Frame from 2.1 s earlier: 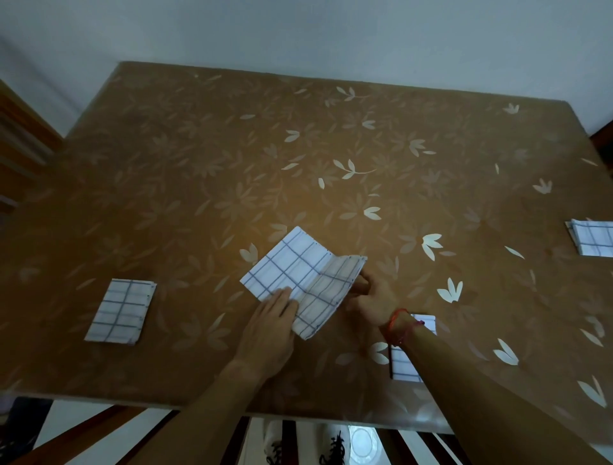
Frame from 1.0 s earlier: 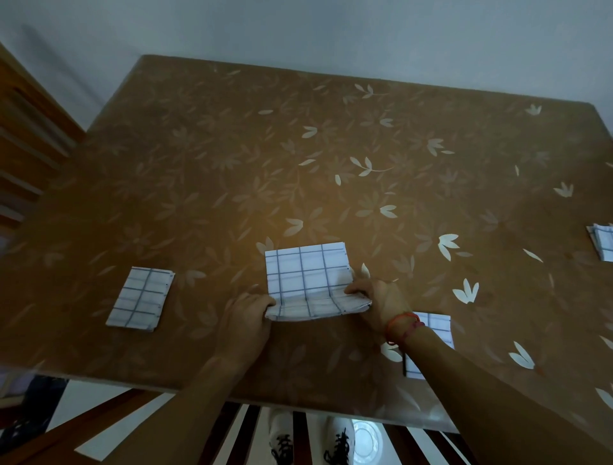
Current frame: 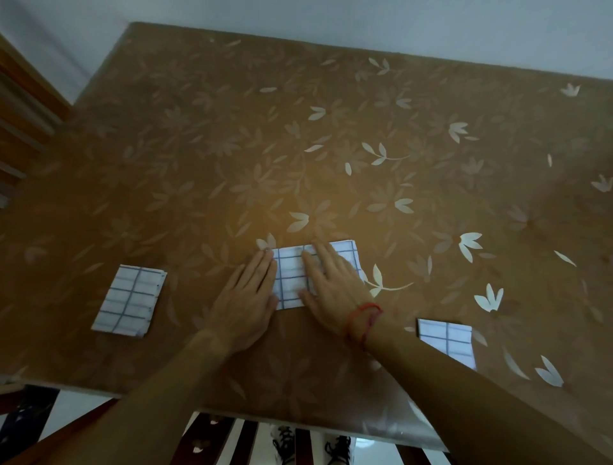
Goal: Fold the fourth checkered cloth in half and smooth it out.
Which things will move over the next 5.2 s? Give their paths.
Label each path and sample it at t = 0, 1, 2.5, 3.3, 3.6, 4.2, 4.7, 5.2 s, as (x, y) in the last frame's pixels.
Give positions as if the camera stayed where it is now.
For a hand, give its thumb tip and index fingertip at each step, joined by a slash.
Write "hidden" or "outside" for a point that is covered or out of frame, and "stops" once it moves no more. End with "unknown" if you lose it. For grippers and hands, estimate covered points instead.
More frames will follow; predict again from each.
white checkered cloth: (297, 274) (312, 275) (316, 274) (320, 272) (322, 285) (316, 300) (315, 286) (314, 282)
left hand: (274, 291)/(271, 259) (279, 290)/(269, 258) (283, 289)/(273, 248) (309, 316)/(302, 284) (298, 329)/(300, 302) (285, 333)/(291, 309) (288, 298)/(290, 289) (284, 293)/(276, 266)
right hand: (302, 288)/(308, 249) (353, 286)/(347, 245) (341, 249)/(335, 243) (342, 293)/(346, 289) (347, 297)/(348, 302) (357, 331)/(348, 316) (338, 296)/(341, 267) (337, 296)/(341, 261)

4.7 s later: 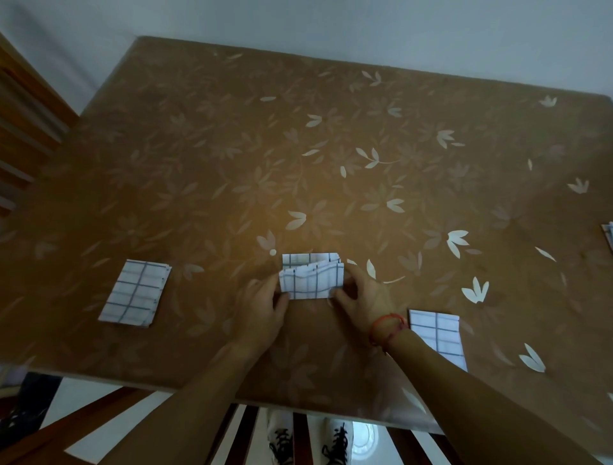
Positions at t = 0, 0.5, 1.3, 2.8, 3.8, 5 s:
white checkered cloth: (312, 278) (311, 274) (293, 271) (308, 285) (358, 203) outside
left hand: (287, 289)/(288, 281) (284, 284)/(276, 260) (285, 283)/(286, 261) (290, 273)/(290, 267) (312, 211)/(308, 197) unknown
right hand: (334, 287)/(337, 261) (333, 288)/(337, 255) (299, 283)/(302, 256) (324, 279)/(324, 259) (390, 212)/(424, 224) outside

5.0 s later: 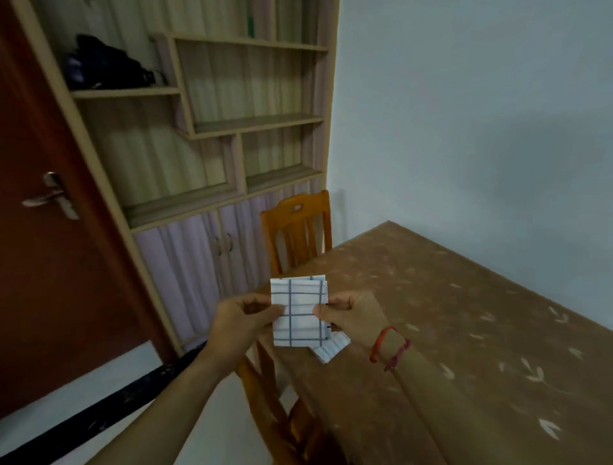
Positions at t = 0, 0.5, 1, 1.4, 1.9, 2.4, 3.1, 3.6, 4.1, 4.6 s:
white checkered cloth: (299, 312) (186, 305) (133, 269) (157, 236) (239, 200) (296, 203) (332, 229) (363, 247) (376, 256) (377, 256)
left hand: (281, 306)/(283, 304) (168, 305)/(172, 305) (116, 270)/(121, 271) (143, 236)/(146, 237) (232, 208)/(235, 208) (289, 194)/(293, 193) (323, 221)/(324, 218) (353, 239)/(355, 237) (366, 247)/(368, 245) (368, 245)/(370, 244)
right hand: (315, 308)/(314, 308) (201, 300)/(199, 298) (144, 264)/(141, 259) (165, 232)/(164, 229) (244, 203)/(243, 199) (306, 208)/(305, 207) (341, 236)/(344, 238) (374, 254)/(377, 253) (386, 263)/(391, 264) (386, 262)/(389, 263)

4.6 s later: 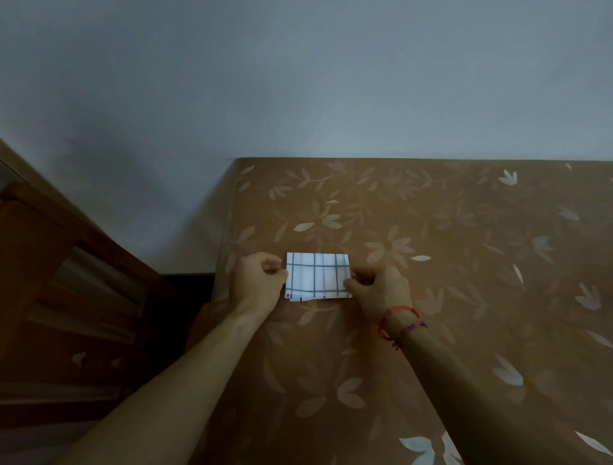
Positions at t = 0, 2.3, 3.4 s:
right hand: (348, 279)/(348, 272) (351, 260)/(354, 286) (356, 244)/(341, 266)

